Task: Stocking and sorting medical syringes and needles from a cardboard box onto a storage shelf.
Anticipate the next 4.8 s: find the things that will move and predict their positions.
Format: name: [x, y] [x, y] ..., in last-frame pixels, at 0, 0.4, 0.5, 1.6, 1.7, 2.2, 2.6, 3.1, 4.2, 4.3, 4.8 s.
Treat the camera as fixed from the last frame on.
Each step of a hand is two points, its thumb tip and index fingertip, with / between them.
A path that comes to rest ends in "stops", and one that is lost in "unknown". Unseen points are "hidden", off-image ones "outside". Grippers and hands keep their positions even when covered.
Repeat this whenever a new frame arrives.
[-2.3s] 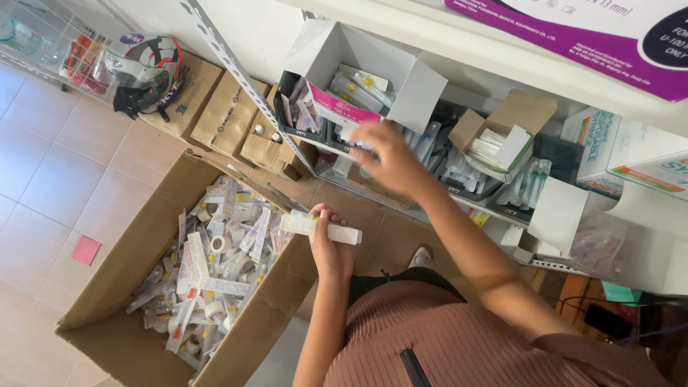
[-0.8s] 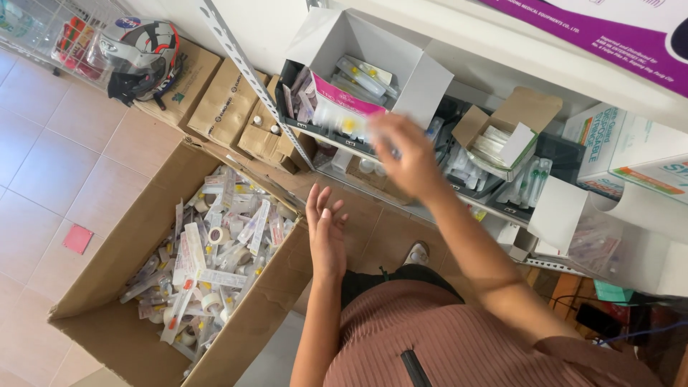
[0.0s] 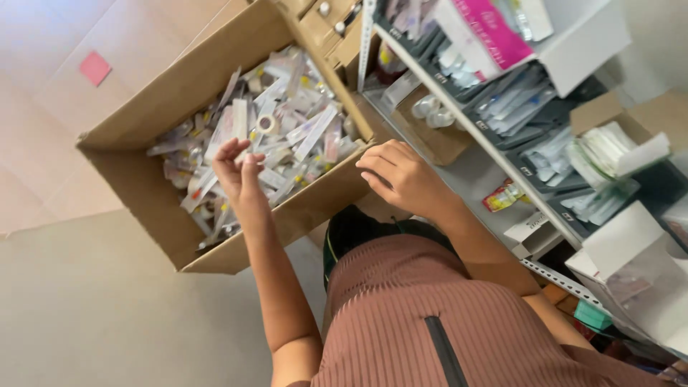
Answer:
bunch of yellow cannula packs: hidden hidden hidden [285, 157] [283, 163] [294, 169] [296, 170] [328, 143] [329, 137] [325, 144] [321, 139]
orange-capped syringe packet: [201, 189] [201, 189] [201, 189] [201, 189] [204, 165] [221, 185] [221, 180] [217, 147] [216, 111] [207, 106] [207, 106]
left hand: [248, 158]/[233, 142] [228, 183]/[220, 159] [220, 179]/[213, 151] [246, 170]/[236, 151] [225, 186]/[209, 163] [218, 201]/[225, 196] [264, 194]/[263, 184] [172, 172]/[166, 164] [221, 189]/[212, 172] [238, 176]/[227, 156] [267, 178]/[239, 132]
right hand: [366, 176]/[363, 165] [328, 184]/[326, 176] [326, 184]/[327, 177] [280, 163]/[282, 148] [279, 171]/[283, 154] [286, 182]/[285, 160] [280, 182]/[278, 169] [300, 147]/[305, 146] [297, 137]/[307, 125] [289, 150]/[299, 130] [301, 142]/[307, 138]

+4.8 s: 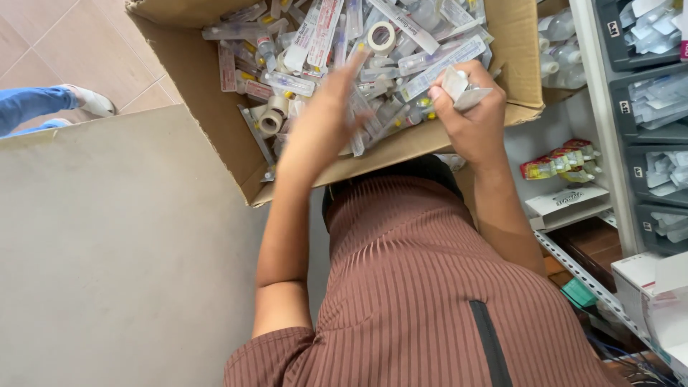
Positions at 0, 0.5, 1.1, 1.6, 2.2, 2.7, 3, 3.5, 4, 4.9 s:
bunch of yellow cannula packs: [464, 91] [436, 99] [428, 98] [421, 102] [418, 95] [415, 101] [426, 98] [429, 102] [440, 101] [443, 98]
left hand: [371, 119]/[361, 53] [264, 121]/[241, 89] [260, 114]/[259, 96] [257, 94]/[249, 77] [271, 80]/[270, 65] [312, 91]/[308, 89] [305, 57]/[297, 57] [406, 109]/[404, 104] [370, 153]/[391, 136] [372, 142]/[384, 118]
right hand: [435, 88]/[444, 83] [412, 97]/[419, 90] [406, 95]/[414, 87] [402, 103]/[420, 82] [403, 103]/[417, 81] [400, 111]/[414, 90] [408, 101]/[420, 80] [411, 107]/[429, 79] [423, 103]/[437, 82] [421, 100]/[435, 81]

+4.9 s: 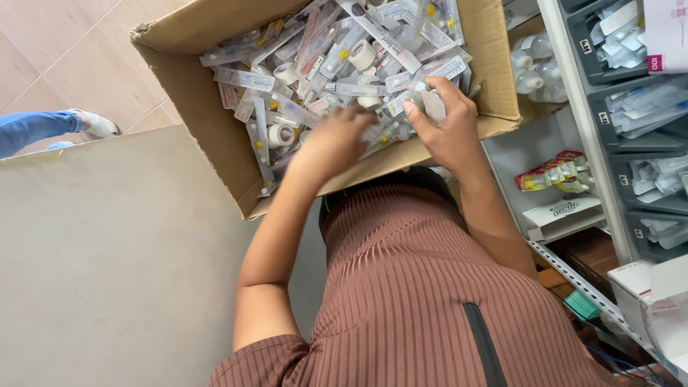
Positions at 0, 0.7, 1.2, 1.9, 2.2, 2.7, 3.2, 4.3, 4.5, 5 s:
bunch of yellow cannula packs: [428, 102] [422, 106] [395, 118] [399, 119] [402, 119] [402, 121] [404, 117] stops
orange-capped syringe packet: hidden hidden hidden outside outside [378, 37] [335, 42] [285, 50] [292, 44] [311, 21]
left hand: [364, 147]/[374, 124] [262, 119]/[253, 120] [257, 141]/[249, 129] [335, 44]/[335, 7] [350, 45]/[352, 5] [375, 73]/[384, 66] [373, 63]/[380, 46] [261, 92]/[262, 64] [276, 71]/[271, 52] [304, 50]/[302, 50]
right hand: [407, 104]/[419, 86] [401, 110]/[413, 88] [384, 129]/[390, 103] [387, 129]/[394, 104] [391, 129]/[399, 105] [392, 132]/[399, 108] [391, 130]/[399, 107] [394, 129]/[402, 103] [395, 127]/[403, 102] [396, 130]/[406, 107]

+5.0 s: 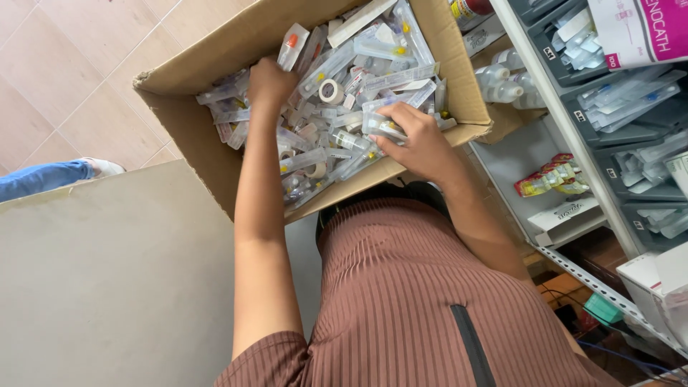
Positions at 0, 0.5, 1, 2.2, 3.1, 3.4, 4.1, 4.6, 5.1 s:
bunch of yellow cannula packs: [384, 124] [385, 122] [383, 122] [399, 118] [408, 112] [413, 110] stops
orange-capped syringe packet: [290, 48] [293, 52] [196, 76] [266, 95] [244, 116] stops
orange-capped syringe packet: hidden [300, 48] [215, 48] [255, 80] stops
left hand: [286, 76]/[284, 75] [301, 80]/[285, 84] [220, 80]/[213, 77] [250, 114]/[237, 90] [294, 111]/[290, 92] [267, 142]/[260, 148] [258, 197]/[250, 184] [263, 192]/[261, 185] [250, 158]/[241, 143]
right hand: [373, 138]/[380, 116] [374, 138]/[380, 115] [374, 137]/[377, 114] [376, 124]/[383, 110] [381, 118]/[386, 107] [385, 116]/[389, 104] [380, 115]/[386, 104] stops

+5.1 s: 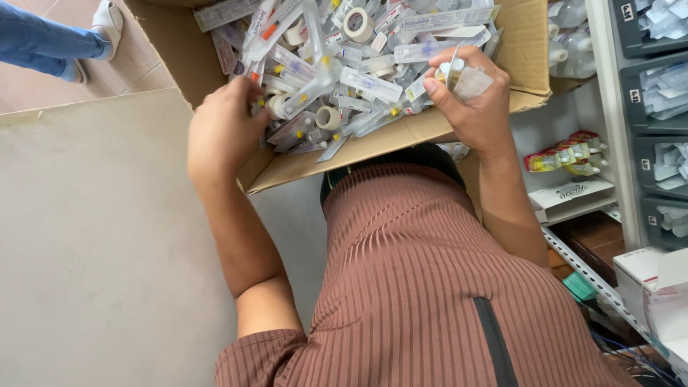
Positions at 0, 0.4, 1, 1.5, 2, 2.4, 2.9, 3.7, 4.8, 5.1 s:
bunch of yellow cannula packs: [462, 78] [486, 77] [493, 73] [486, 75] [522, 75] [555, 92] [577, 85] [558, 75] [483, 74] [481, 65]
left hand: [264, 112]/[254, 93] [402, 112]/[431, 87] [378, 64]/[424, 43] [334, 33]/outside [371, 69]/[386, 43] [458, 90]/[468, 75] [362, 67]/[393, 30] outside [427, 129]/[429, 123] [383, 77]/[381, 41]
right hand: [427, 79]/[435, 66] [448, 71]/[460, 58] [456, 68]/[467, 53] [449, 72]/[459, 55] [486, 70]/[498, 50] [526, 80]/[525, 67] [548, 72]/[548, 59] [519, 69]/[525, 54] [444, 107]/[457, 68] [447, 93]/[466, 59]

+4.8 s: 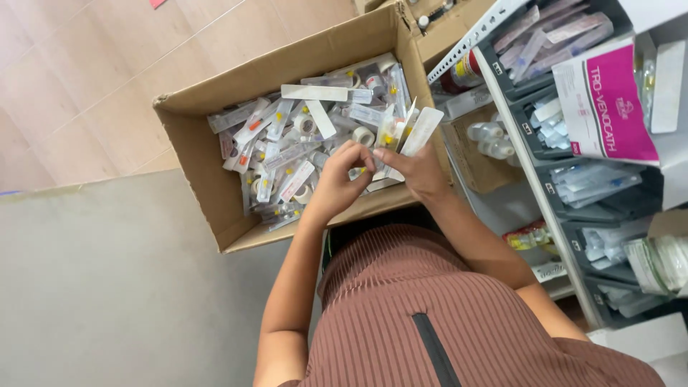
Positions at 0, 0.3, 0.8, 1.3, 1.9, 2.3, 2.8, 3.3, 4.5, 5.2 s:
bunch of yellow cannula packs: [406, 129] [403, 122] [397, 130] [410, 125] [426, 103] [421, 113] [408, 121] [410, 127] [431, 108] [466, 100]
left hand: [371, 172]/[371, 166] [339, 139]/[334, 113] [332, 128]/[323, 129] [308, 141]/[316, 144] [400, 167]/[397, 151] [332, 149]/[334, 120] [375, 147]/[376, 149] [384, 158]/[387, 142] [358, 134]/[354, 127] [363, 128]/[350, 103]
right hand: [381, 154]/[388, 126] [382, 144]/[392, 119] [383, 149]/[387, 129] [382, 146]/[396, 114] [403, 128]/[414, 93] [396, 139]/[402, 103] [392, 147]/[397, 117] [386, 161]/[405, 108] [405, 137]/[434, 88] [431, 126]/[464, 89]

